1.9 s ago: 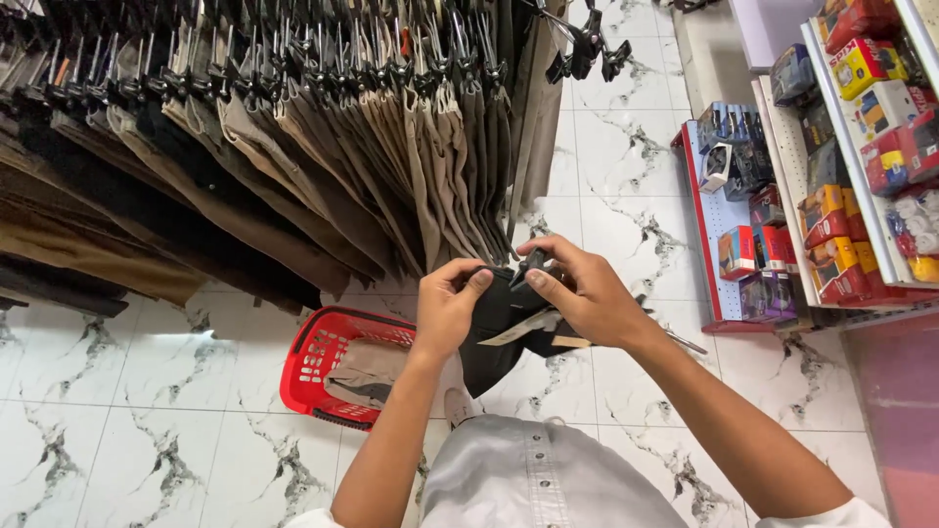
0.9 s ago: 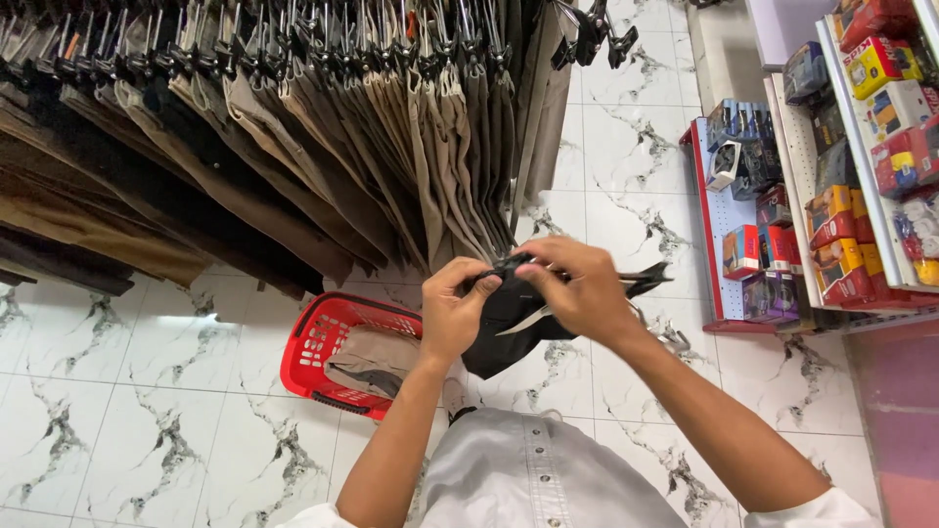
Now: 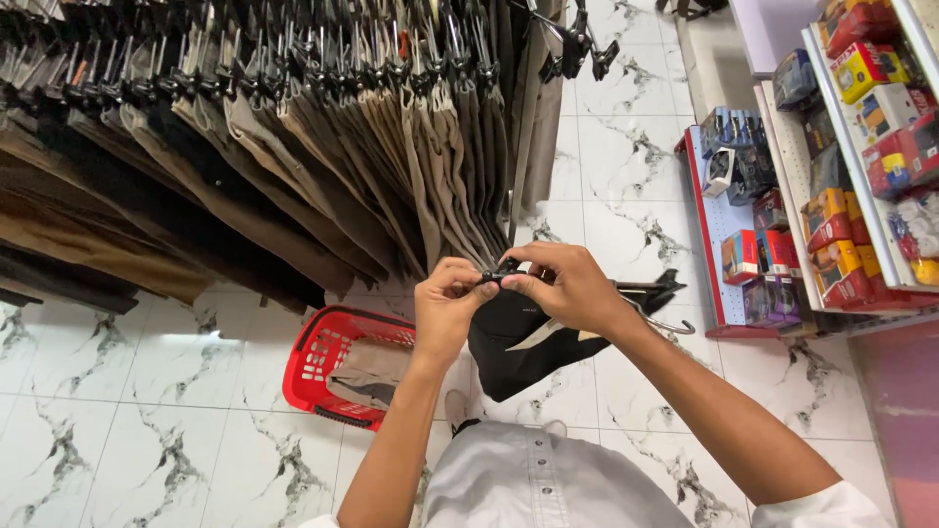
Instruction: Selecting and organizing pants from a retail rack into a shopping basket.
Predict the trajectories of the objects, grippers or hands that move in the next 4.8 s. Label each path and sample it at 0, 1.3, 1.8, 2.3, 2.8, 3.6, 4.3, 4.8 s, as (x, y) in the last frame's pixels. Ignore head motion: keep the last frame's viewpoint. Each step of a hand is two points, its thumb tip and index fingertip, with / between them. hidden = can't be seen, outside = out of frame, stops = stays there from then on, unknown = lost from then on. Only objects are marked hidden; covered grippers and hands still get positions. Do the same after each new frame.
black pants on a clip hanger: (528, 334) (532, 336) (548, 340) (545, 343) (540, 342) (575, 314) (696, 325) (664, 294)
left hand: (500, 283)/(487, 279) (500, 279)/(489, 259) (499, 284)/(485, 250) (495, 279)/(493, 244) (501, 277)/(495, 247) (642, 388)/(634, 357) (618, 259)/(622, 239) (613, 214)/(612, 204)
right hand: (508, 275)/(504, 256) (511, 259)/(506, 242) (511, 258)/(507, 248) (518, 258)/(509, 244) (519, 261)/(510, 242) (621, 320)/(616, 285) (783, 336)/(752, 300) (773, 302)/(779, 276)

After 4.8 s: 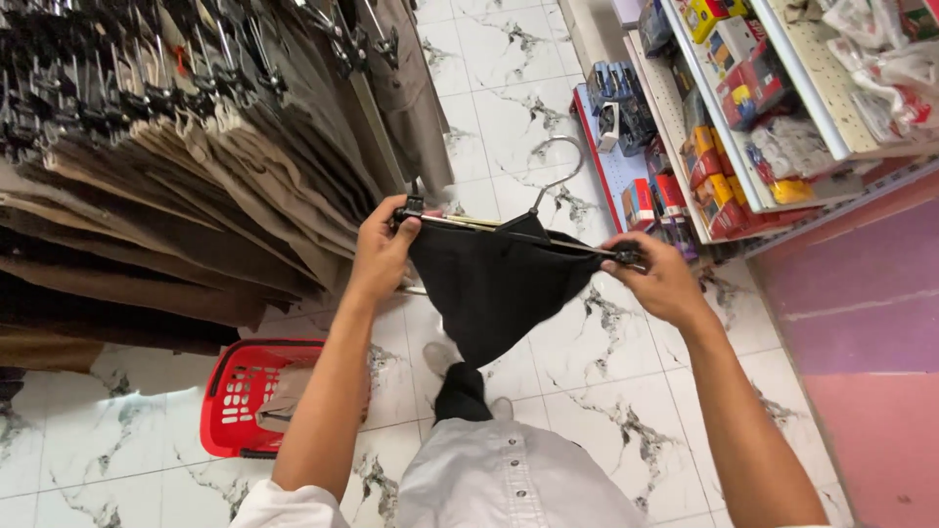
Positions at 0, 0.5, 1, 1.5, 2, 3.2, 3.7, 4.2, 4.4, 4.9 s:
black pants on a clip hanger: (499, 282) (488, 228) (491, 202) (541, 174) (578, 194) (566, 224) (500, 252) (478, 237) (501, 235) (441, 279)
left hand: (423, 213)/(429, 201) (388, 148)/(397, 173) (426, 124)/(431, 149) (480, 166)/(467, 154) (519, 245)/(516, 237) (490, 317)/(485, 305) (451, 318)/(451, 302) (497, 293)/(492, 261) (479, 282)/(474, 263) (407, 229)/(411, 228)
right hand: (602, 267)/(605, 240) (574, 203)/(582, 177) (516, 169)/(508, 154) (567, 143)/(568, 137) (604, 166)/(605, 146) (618, 180)/(612, 165) (528, 223)/(518, 208) (519, 212)/(511, 199) (537, 196)/(536, 189) (493, 253)/(474, 234)

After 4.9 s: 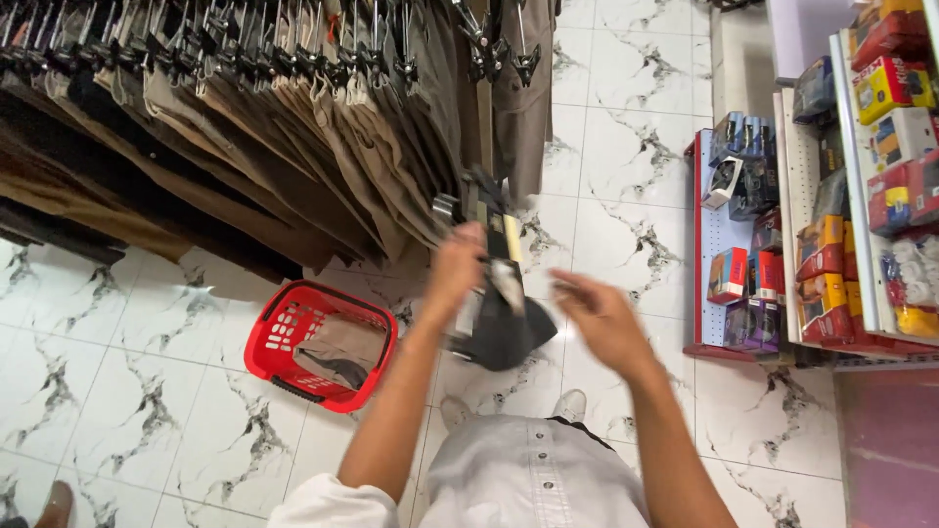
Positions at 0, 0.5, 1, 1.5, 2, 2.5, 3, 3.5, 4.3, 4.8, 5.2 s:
black pants on a clip hanger: (499, 301) (495, 296) (482, 287) (542, 307) (558, 304) (549, 256) (521, 233) (483, 217) (567, 238) (632, 253) (644, 258)
left hand: (482, 241)/(486, 241) (472, 233)/(482, 243) (479, 234)/(484, 243) (537, 242)/(525, 233) (536, 267)/(532, 241) (475, 255)/(469, 231) (440, 216)/(450, 218) (420, 208)/(427, 204) (459, 294)/(447, 292) (472, 311)/(480, 316) (481, 316)/(486, 314)
right hand: (561, 300)/(547, 272) (645, 278)/(642, 267) (657, 267)/(651, 258) (521, 357)/(515, 287) (587, 296)/(575, 288) (633, 233)/(621, 231) (642, 234)/(630, 225) (556, 195)/(555, 207) (632, 170)/(644, 182) (753, 192)/(756, 196) (759, 203)/(774, 210)

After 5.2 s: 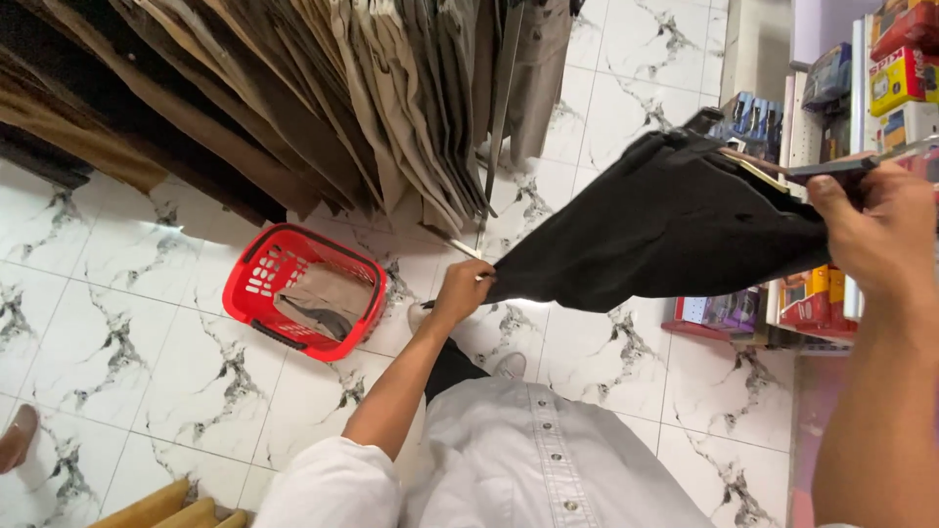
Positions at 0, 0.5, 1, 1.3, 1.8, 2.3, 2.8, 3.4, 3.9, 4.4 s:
black pants on a clip hanger: (675, 227) (585, 248) (492, 183) (459, 131) (435, 64) (445, 30) (458, 34) (471, 54) (450, 45) (457, 56)
left hand: (491, 277)/(497, 275) (463, 222)/(465, 199) outside outside outside outside outside (449, 99)/(456, 89) (382, 127)/(389, 129) (354, 105)/(371, 100)
right hand: (810, 176)/(823, 185) (639, 226)/(628, 215) (501, 164)/(516, 138) (474, 107)/(499, 81) (446, 2)/outside outside outside outside (471, 2)/outside (495, 9)/outside

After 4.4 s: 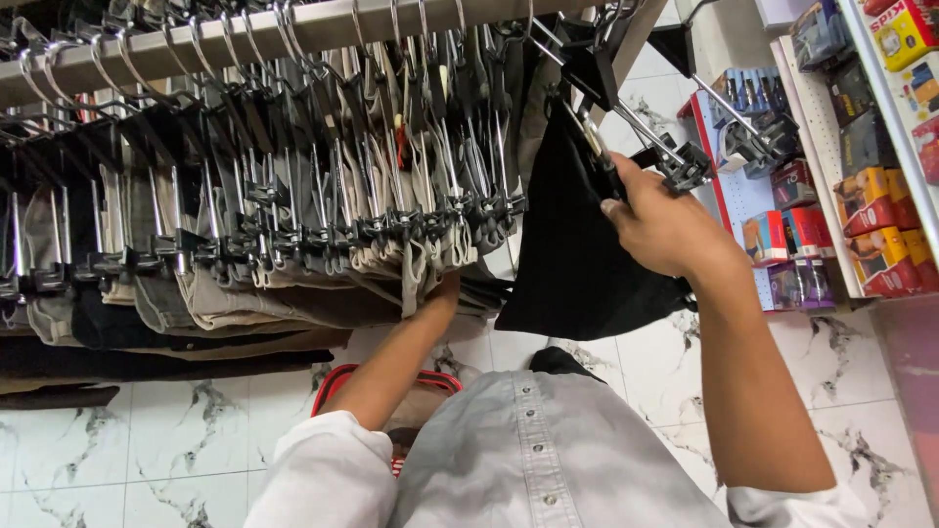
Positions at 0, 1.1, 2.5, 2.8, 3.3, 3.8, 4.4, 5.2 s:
black pants on a clip hanger: (575, 257) (528, 277) (549, 217) (551, 215) (559, 213) (557, 208) (553, 216) (559, 209)
left hand: (417, 282)/(434, 272) (472, 287)/(475, 278) (480, 292)/(486, 303) (528, 313)/(520, 324) (571, 25)/outside (558, 24)/outside (560, 25)/outside (479, 267)/(503, 207)
right hand: (617, 208)/(613, 156) (549, 219)/(551, 192) (560, 121)/(555, 87) (551, 107)/(547, 69) (531, 112)/(553, 94) (538, 230)/(561, 187) (582, 248)/(571, 218) (524, 271)/(529, 233)

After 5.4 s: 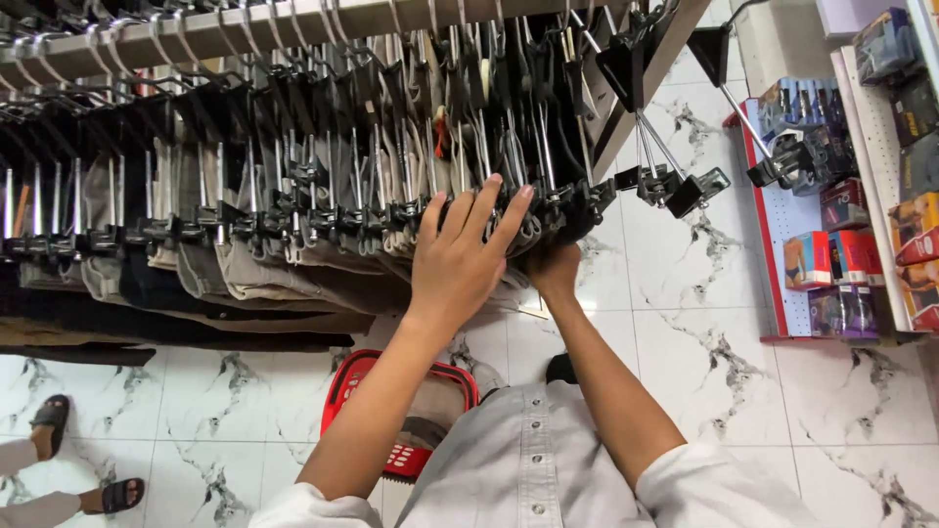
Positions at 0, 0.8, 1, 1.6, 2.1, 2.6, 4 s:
black pants on a clip hanger: (575, 205) (585, 211) (593, 221) (589, 214) (579, 225) stops
left hand: (498, 233)/(529, 190) (480, 224)/(516, 182) (481, 224)/(518, 186) (492, 223)/(513, 185) (537, 255)/(521, 187) (669, 253)/(611, 153) (619, 186)/(635, 159)
right hand: (523, 239)/(531, 244) (529, 254)/(530, 265) (552, 252)/(550, 268) (530, 271)/(531, 277) (558, 294)/(562, 292) (697, 180)/(658, 154) (670, 196)/(648, 163)

